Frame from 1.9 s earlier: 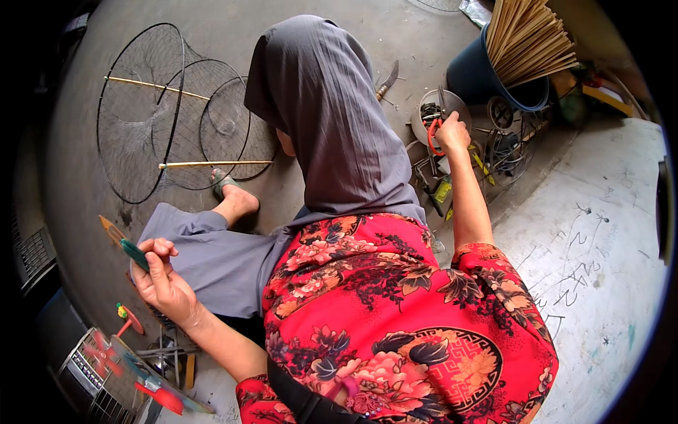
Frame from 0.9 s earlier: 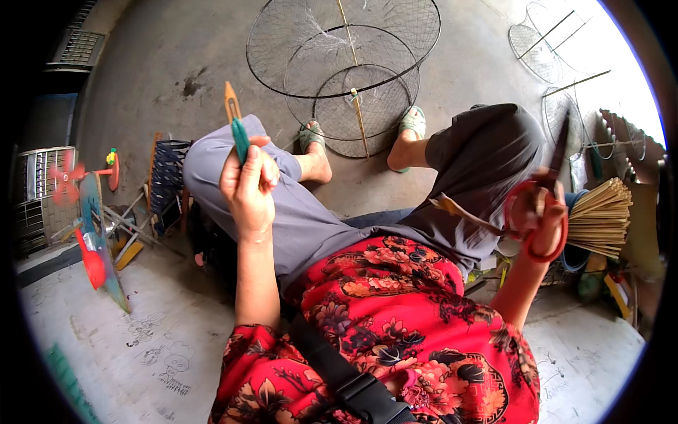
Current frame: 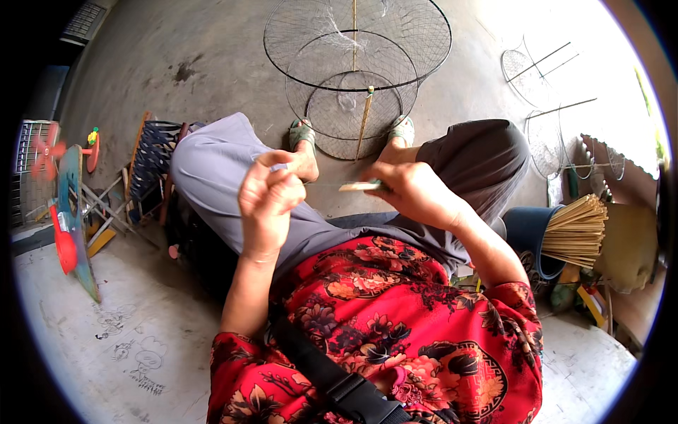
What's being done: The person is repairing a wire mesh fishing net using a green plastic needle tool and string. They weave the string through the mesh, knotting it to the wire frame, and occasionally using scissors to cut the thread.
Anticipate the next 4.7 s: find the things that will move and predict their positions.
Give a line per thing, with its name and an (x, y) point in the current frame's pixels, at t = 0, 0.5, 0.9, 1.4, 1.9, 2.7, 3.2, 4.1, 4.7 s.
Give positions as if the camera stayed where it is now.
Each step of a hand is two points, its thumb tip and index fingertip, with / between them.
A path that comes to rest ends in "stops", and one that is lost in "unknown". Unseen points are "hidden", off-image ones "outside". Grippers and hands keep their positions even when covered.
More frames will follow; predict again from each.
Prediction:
netting needle wound with green string: (364, 185) (361, 102) (504, 64) (507, 72) (480, 87) (483, 104) (473, 166) (465, 149) (483, 245)
red-handled scissors: (488, 251) (488, 251) (488, 251) (488, 251) (488, 251) (488, 251) (488, 251) (488, 251) (474, 244)
hooped mesh fishing net with bamboo struts: (355, 69) (361, 60) (363, 67) (353, 75) (327, 63) (368, 87) (369, 98) (371, 104) (366, 93)
left hand: (304, 179)/(301, 156) (329, 187)/(328, 178) (264, 116)/(244, 109) (219, 87)/(221, 73) (335, 108)/(334, 103) (410, 114)/(408, 113) (353, 183)/(358, 174) (372, 178)/(364, 169) (341, 186)/(342, 180)
right hand: (378, 200)/(379, 187) (384, 86)/(376, 71) (485, 52)/(476, 57) (490, 69)/(482, 73) (464, 88)/(454, 86) (465, 96)/(461, 101) (449, 161)/(450, 165) (448, 151)/(445, 156) (479, 244)/(484, 251)

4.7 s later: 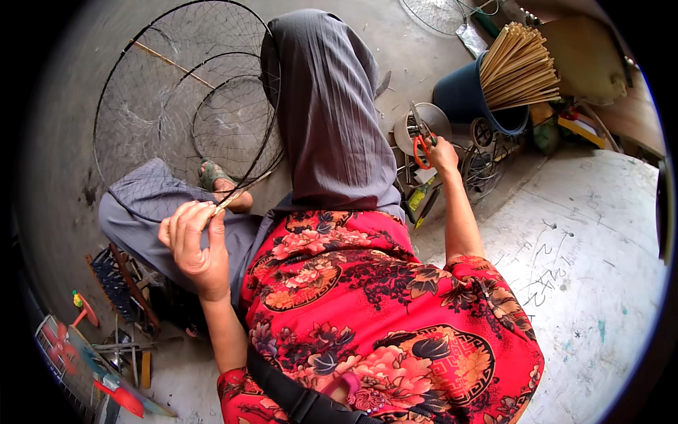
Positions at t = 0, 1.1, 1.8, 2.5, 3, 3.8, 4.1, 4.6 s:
netting needle wound with green string: (430, 138) (430, 62) (296, 180) (305, 171) (326, 154) (346, 171) (446, 86) (382, 100)
red-handled scissors: (421, 142) (434, 145) stops
hooped mesh fishing net with bamboo struts: (191, 108) (194, 145) (209, 139) (212, 137) (209, 142) (207, 142) (199, 134) (190, 101)
curved-blade knife: (382, 85) (422, 39) (259, 205) (257, 197) (313, 192) (301, 202) (442, 118) (450, 117)
left hand: (220, 211)/(212, 209) (256, 225)/(242, 220) (279, 201)/(274, 192) (278, 201)/(277, 194) (263, 204)/(266, 201) (265, 206)/(266, 200) (252, 218)/(247, 212) (246, 222)/(246, 210)
right hand: (425, 139)/(436, 142) (406, 69)/(405, 56) (298, 194)/(285, 178) (300, 195)/(291, 176) (303, 183)/(305, 195) (314, 191)/(315, 200) (437, 88)/(436, 98) (383, 106)/(390, 104)

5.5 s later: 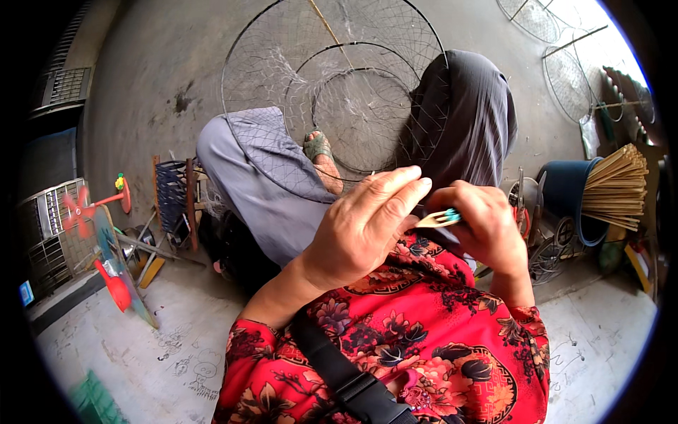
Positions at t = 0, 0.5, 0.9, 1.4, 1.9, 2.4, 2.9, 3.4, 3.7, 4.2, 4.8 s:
netting needle wound with green string: (441, 218) (422, 120) (399, 109) (451, 109) (352, 205) (351, 220) (443, 231) (479, 244) (461, 228) (427, 195) (458, 154)
hooped mesh fishing net with bamboo struts: (337, 98) (298, 93) (296, 104) (296, 104) (296, 104) (296, 104) (296, 104) (296, 104) (296, 104) (296, 104) (333, 115)
left hand: (400, 213)/(414, 179) (359, 217)/(357, 214) (333, 215)/(341, 219) (277, 185)/(285, 184) (322, 186)/(328, 177) (339, 179)/(347, 178) (288, 154)/(297, 149) (280, 161)/(286, 157) (367, 245)/(366, 241) (369, 218)/(368, 213) (373, 193)/(367, 190)
right hand: (453, 206)/(452, 193) (368, 153)/(361, 153) (368, 116)/(353, 128) (407, 135)/(417, 137) (356, 182)/(337, 169) (368, 195)/(349, 175) (416, 216)/(420, 204) (452, 248)/(454, 241) (432, 229)/(428, 212) (395, 202)/(387, 206) (430, 154)/(417, 170)

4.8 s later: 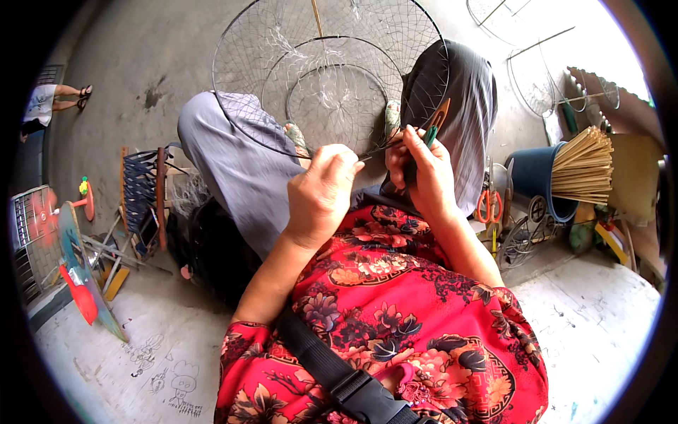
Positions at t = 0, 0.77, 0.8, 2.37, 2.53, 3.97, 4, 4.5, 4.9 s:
netting needle wound with green string: (434, 127) (440, 121) (440, 121) (397, 167) (426, 130) (372, 159) (372, 158) (371, 149) (375, 103)
hooped mesh fishing net with bamboo struts: (332, 78) (335, 78) (336, 77) (351, 49) (354, 49) (331, 51) (331, 50) (333, 50) (333, 61)
left hand: (357, 164)/(353, 159) (355, 156)/(350, 146) (356, 156)/(350, 146) (340, 122)/(343, 114) (334, 110)/(334, 103) (358, 132)/(356, 117) (358, 132)/(357, 118) (360, 131)/(358, 115) (362, 131)/(360, 111)
right hand: (409, 127)/(397, 143) (421, 117)/(406, 137) (421, 117)/(406, 136) (405, 181)/(414, 175) (409, 151)/(411, 152) (373, 181)/(387, 178) (372, 180)/(386, 177) (369, 170)/(380, 164) (382, 124)/(406, 98)

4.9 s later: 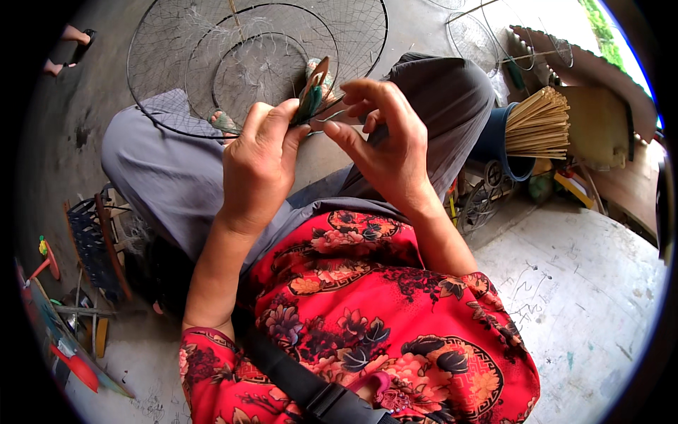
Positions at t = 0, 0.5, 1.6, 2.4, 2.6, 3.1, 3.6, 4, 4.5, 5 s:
netting needle wound with green string: (311, 93) (359, 108) (391, 153) (290, 69) (311, 60) (348, 190) (336, 93) (381, 116) (332, 29) (338, 145)
hooped mesh fishing net with bamboo struts: (257, 55) (253, 52) (246, 39) (251, 50) (254, 45) (253, 44) (249, 43) (252, 47) (248, 48) (250, 54)
left hand: (301, 127)/(296, 106) (291, 108)/(296, 99) (280, 95)/(273, 84) (291, 111)/(282, 93) (299, 110)/(295, 92) (295, 99)/(298, 90) (293, 94)/(285, 89) (292, 113)/(302, 95) (293, 116)/(299, 101) (294, 117)/(288, 108)
right hand: (322, 117)/(346, 84) (363, 114)/(367, 99) (393, 152)/(398, 159) (321, 102)/(322, 97) (308, 85)/(309, 66) (317, 178)/(307, 155) (315, 119)/(312, 109) (318, 128)/(315, 135) (288, 53)/(294, 72) (324, 175)/(330, 173)

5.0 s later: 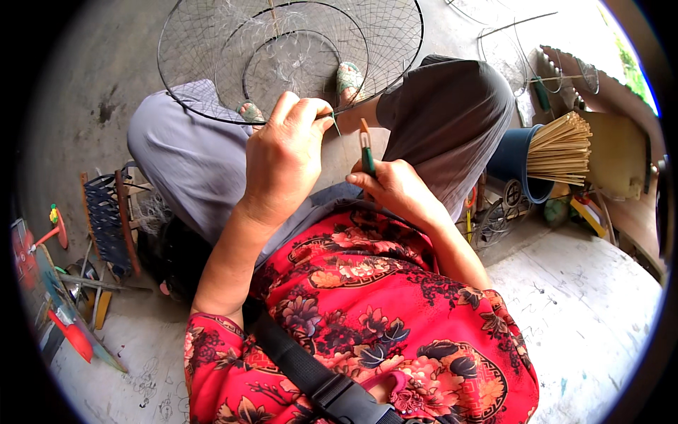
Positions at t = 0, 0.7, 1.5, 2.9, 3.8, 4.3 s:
netting needle wound with green string: (367, 152) (344, 81) (412, 247) (373, 22) (333, 85) (436, 96)
left hand: (330, 121)/(324, 112) (335, 119)/(332, 99) (362, 130)/(369, 123) (328, 118)/(330, 109) (328, 117)/(323, 103) (336, 114)/(338, 102)
right hand: (350, 179)/(356, 177) (348, 98)/(350, 75) (368, 229)/(366, 208) (343, 32)/(343, 50) (337, 138)/(341, 119) (402, 93)/(403, 92)

